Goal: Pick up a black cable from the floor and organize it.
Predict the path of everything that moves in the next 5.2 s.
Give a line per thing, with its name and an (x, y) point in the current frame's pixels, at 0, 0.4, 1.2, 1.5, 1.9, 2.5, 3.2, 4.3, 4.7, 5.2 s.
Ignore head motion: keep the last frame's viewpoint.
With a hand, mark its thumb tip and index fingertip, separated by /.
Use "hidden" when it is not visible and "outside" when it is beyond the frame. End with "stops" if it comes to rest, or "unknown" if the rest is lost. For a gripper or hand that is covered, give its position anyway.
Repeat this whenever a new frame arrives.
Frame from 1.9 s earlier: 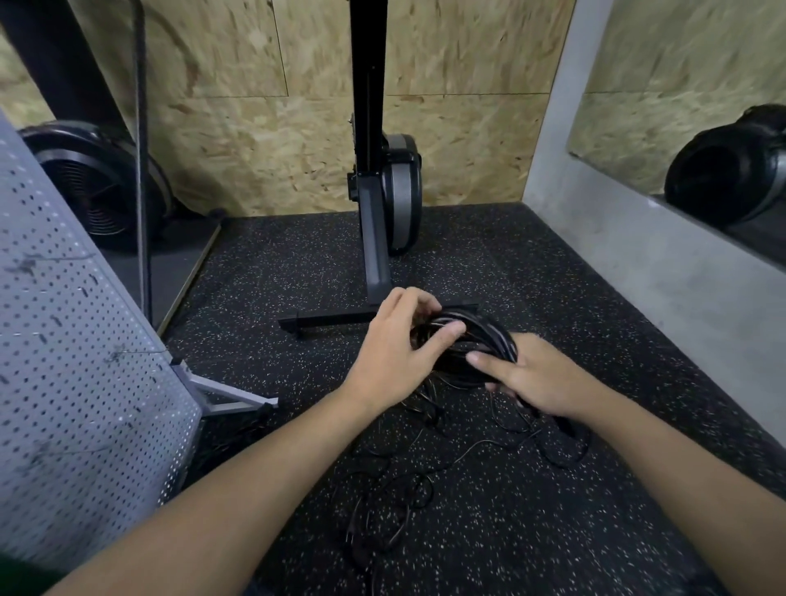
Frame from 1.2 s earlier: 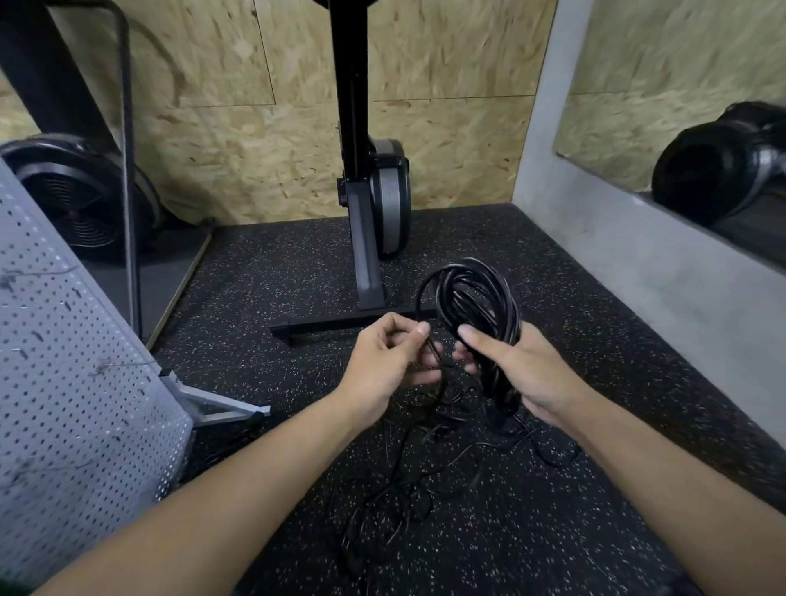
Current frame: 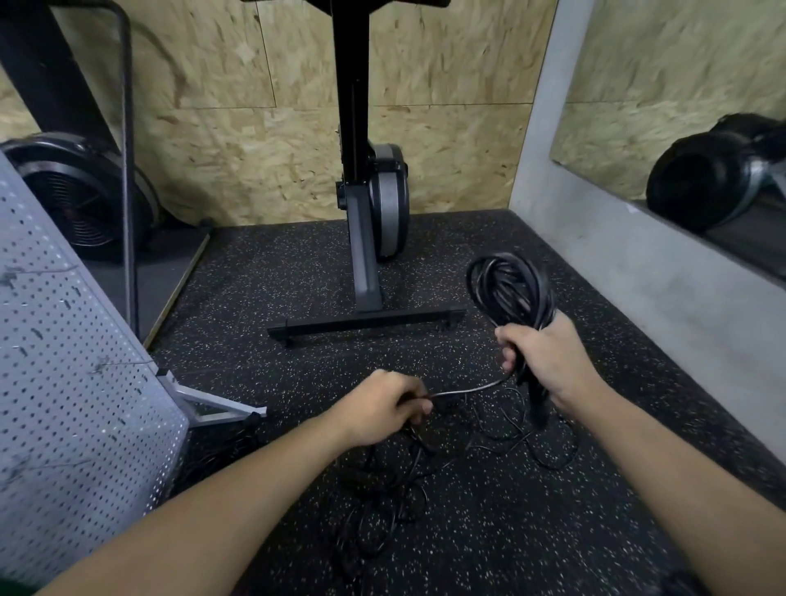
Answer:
thick black power cable: (513, 307) (458, 352) (489, 305) (510, 302) (494, 313) (495, 318) (504, 313) (464, 332) (503, 308) (517, 299)
left hand: (429, 401)/(422, 412) (433, 353)/(423, 348) (431, 420)/(429, 414) (418, 391)/(413, 388) (410, 382)/(403, 370) (382, 354)/(379, 347) (393, 306)/(390, 309) (451, 374)/(427, 313) (458, 396)/(459, 373) (481, 366)/(469, 368)
right hand: (499, 333)/(504, 334) (426, 380)/(438, 339) (466, 331)/(479, 305) (483, 323)/(496, 307) (480, 334)/(493, 314) (487, 342)/(500, 320) (483, 325)/(491, 331) (435, 364)/(441, 346) (463, 332)/(468, 324) (473, 321)/(476, 313)

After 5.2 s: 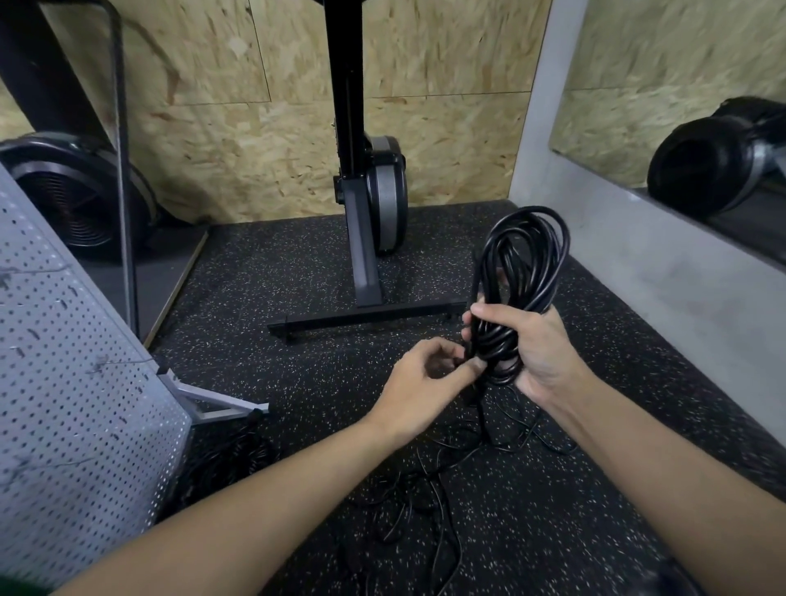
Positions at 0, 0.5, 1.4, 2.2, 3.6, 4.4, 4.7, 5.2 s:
thick black power cable: (516, 289) (533, 281) (439, 366) (461, 320) (493, 304) (475, 329) (440, 386) (436, 403)
left hand: (481, 357)/(468, 360) (414, 361)/(423, 354) (422, 332)/(394, 326) (414, 326)/(409, 333) (444, 408)/(440, 414) (458, 341)/(436, 327) (438, 348)/(410, 334) (423, 352)/(399, 343)
right hand: (471, 312)/(475, 304) (505, 321)/(517, 298) (437, 394)/(430, 369) (448, 349)/(444, 340) (459, 331)/(465, 327) (455, 341)/(468, 325) (422, 370)/(421, 392) (453, 439)/(453, 425)

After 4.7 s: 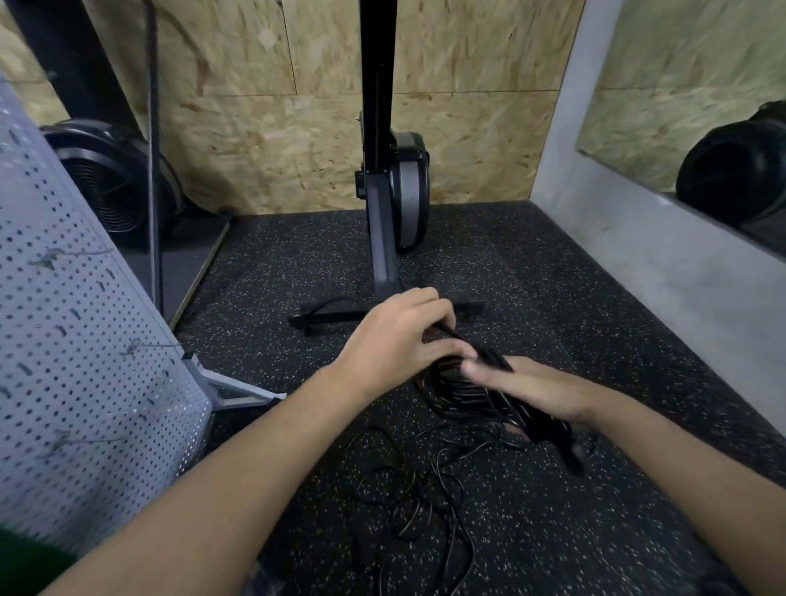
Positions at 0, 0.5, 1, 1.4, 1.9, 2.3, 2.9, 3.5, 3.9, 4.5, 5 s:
thick black power cable: (473, 383) (467, 400) (444, 429) (481, 310) (495, 324) (451, 419) (441, 363) (470, 327) (476, 331) (468, 322) (474, 319)
left hand: (474, 346)/(443, 330) (456, 349)/(431, 339) (443, 333)/(434, 345) (456, 351)/(467, 376) (484, 354)/(458, 359) (465, 390)/(439, 356) (425, 348)/(434, 357) (456, 353)/(458, 378) (488, 360)/(481, 388) (447, 321)/(471, 338) (469, 312)/(466, 354)
right hand: (457, 367)/(452, 389) (483, 438)/(483, 424) (478, 462)/(496, 451) (485, 343)/(498, 316) (503, 346)/(514, 315) (468, 458)/(461, 413) (450, 404)/(452, 354) (476, 361)/(484, 298) (497, 360)/(502, 303) (468, 363)/(483, 318) (475, 354)/(488, 307)

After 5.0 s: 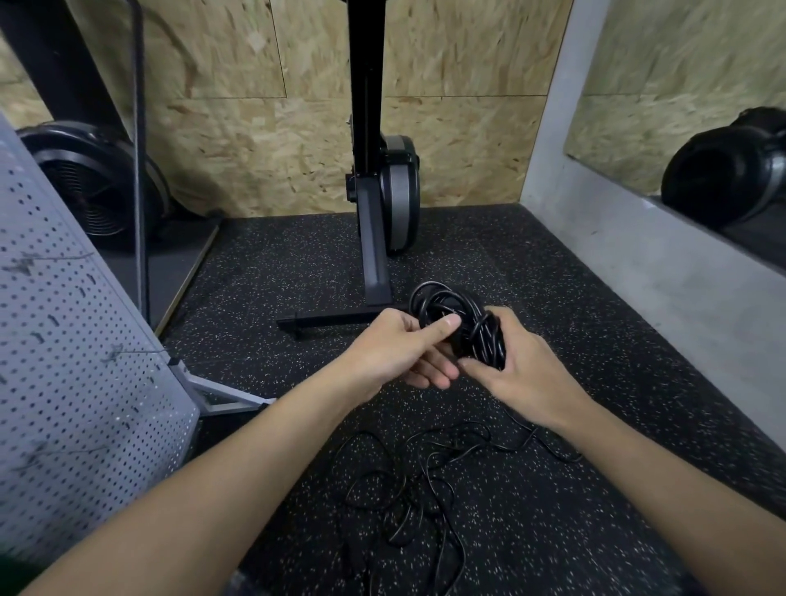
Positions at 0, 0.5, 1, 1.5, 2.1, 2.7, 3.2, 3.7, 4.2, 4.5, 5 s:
thick black power cable: (461, 323) (450, 317) (446, 331) (444, 338) (445, 335) (452, 340) (451, 339) (447, 340) (458, 340) (455, 348) (447, 392)
left hand: (455, 316)/(453, 358) (440, 302)/(434, 345) (434, 324)/(432, 310) (445, 336)/(438, 323) (451, 350)/(443, 324) (451, 351)/(442, 329) (450, 344)/(438, 326) (439, 339)/(433, 335) (445, 345)/(453, 334) (420, 305)/(442, 330) (430, 382)/(444, 365)
right hand: (462, 358)/(475, 311) (451, 349)/(462, 299) (454, 371)/(453, 312) (428, 376)/(445, 328) (436, 367)/(453, 323) (441, 376)/(452, 340) (444, 370)/(461, 341) (446, 360)/(459, 340) (463, 360)/(469, 328) (460, 364)/(459, 325) (454, 400)/(445, 370)

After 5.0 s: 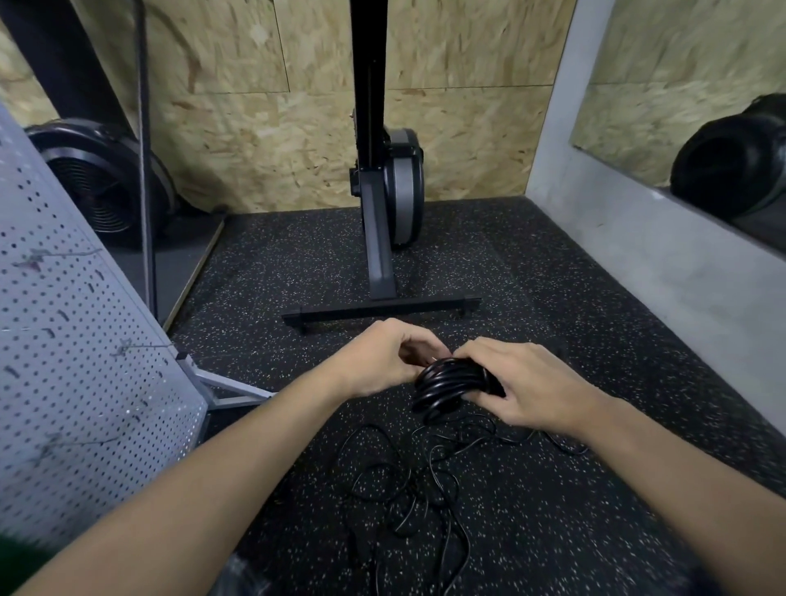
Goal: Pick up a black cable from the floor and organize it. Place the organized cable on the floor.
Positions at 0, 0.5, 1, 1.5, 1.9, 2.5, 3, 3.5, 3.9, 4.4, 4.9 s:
thick black power cable: (452, 385) (456, 396) (453, 388) (424, 383) (387, 376) (283, 392) (227, 402) (275, 435) (289, 454) stops
thin black power cable: (410, 484) (410, 484) (410, 484) (410, 484) (410, 484) (410, 484) (410, 484) (410, 484) (403, 493) (406, 513) (418, 473)
left hand: (435, 374)/(449, 358) (442, 391)/(441, 376) (433, 382)/(434, 368) (404, 357)/(411, 363) (393, 370)/(385, 330) (291, 412)/(276, 390) (247, 422)/(214, 419) (314, 463)/(271, 451) (324, 475)/(309, 445) (367, 533)/(356, 530) (395, 440)/(390, 428)
right hand: (459, 392)/(450, 363) (464, 409)/(454, 375) (464, 397)/(451, 362) (442, 403)/(427, 366) (416, 390)/(391, 339) (311, 405)/(285, 329) (319, 428)/(306, 367) (371, 446)/(369, 411) (402, 477)/(404, 453) (435, 504)/(427, 487) (418, 417)/(416, 439)

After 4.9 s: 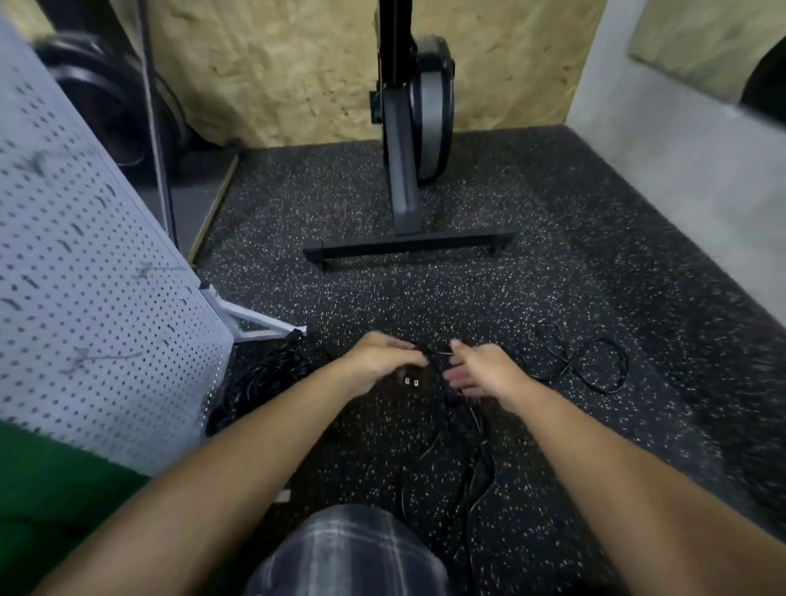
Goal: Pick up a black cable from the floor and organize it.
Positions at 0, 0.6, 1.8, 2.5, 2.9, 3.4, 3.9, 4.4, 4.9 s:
thin black power cable: (448, 399) (477, 317) (481, 212) (546, 173) (526, 265) (498, 279) (499, 270) (508, 229) (492, 237)
left hand: (427, 365)/(421, 353) (498, 266)/(504, 231) (427, 170)/(446, 170) (507, 315)/(523, 302) (509, 288)/(509, 261) (512, 275)/(507, 246) (485, 275)/(489, 255) (466, 237)/(482, 246) (448, 209)/(467, 205)
right hand: (452, 342)/(448, 365) (552, 194)/(521, 206) (498, 240)/(499, 271) (570, 173)/(555, 198) (564, 234)/(550, 257) (523, 284)/(537, 305) (525, 274)/(511, 287) (547, 240)/(529, 261) (502, 260)/(493, 282)

